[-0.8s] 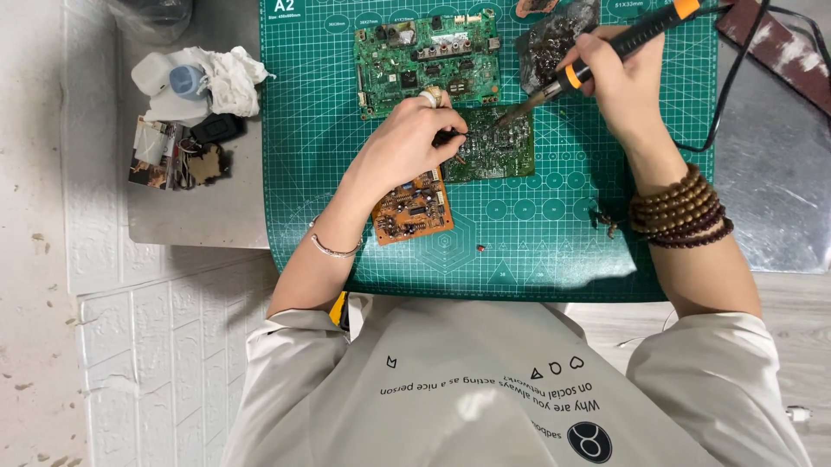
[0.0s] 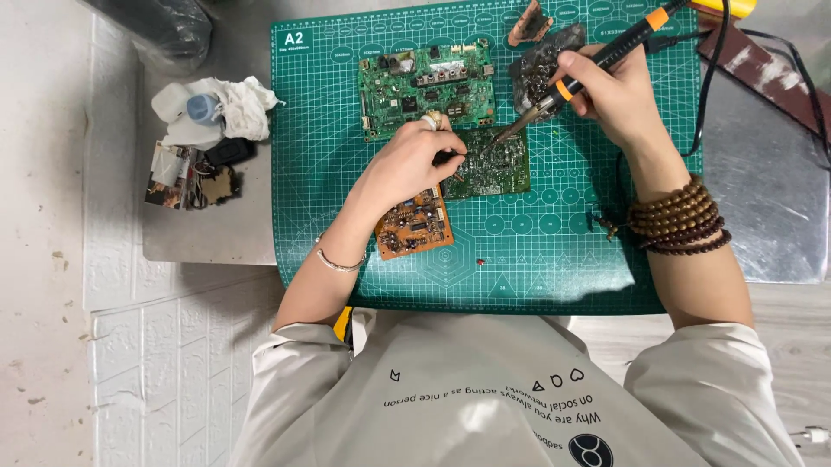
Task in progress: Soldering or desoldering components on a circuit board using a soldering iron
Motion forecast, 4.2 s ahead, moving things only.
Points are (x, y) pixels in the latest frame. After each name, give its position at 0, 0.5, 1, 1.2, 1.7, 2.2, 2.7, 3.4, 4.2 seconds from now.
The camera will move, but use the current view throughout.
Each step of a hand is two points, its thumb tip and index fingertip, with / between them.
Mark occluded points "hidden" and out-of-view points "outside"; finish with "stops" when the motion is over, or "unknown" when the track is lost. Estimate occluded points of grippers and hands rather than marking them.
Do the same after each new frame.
black and orange soldering iron: (591, 67) (569, 69) (553, 75) (556, 73) (568, 60) (572, 61) (568, 74) (573, 82) (575, 84)
right hand: (561, 53)/(556, 85) (552, 57)/(555, 100) (558, 52)/(548, 82) (561, 52)/(551, 82) (560, 50)/(553, 85) (563, 51)/(554, 83) (567, 55)/(558, 87) (569, 61)/(559, 88) (573, 68)/(561, 91)

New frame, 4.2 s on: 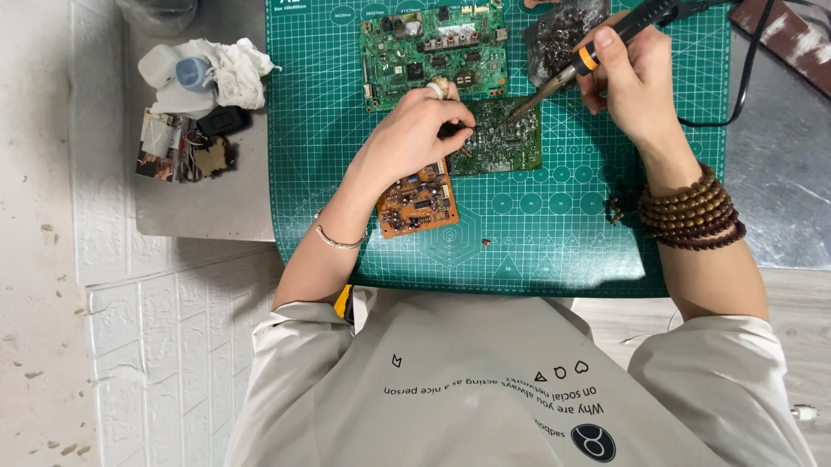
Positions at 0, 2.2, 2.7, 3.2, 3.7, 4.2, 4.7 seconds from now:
black and orange soldering iron: (599, 49) hidden hidden (536, 106) (604, 71) (629, 78) (623, 80)

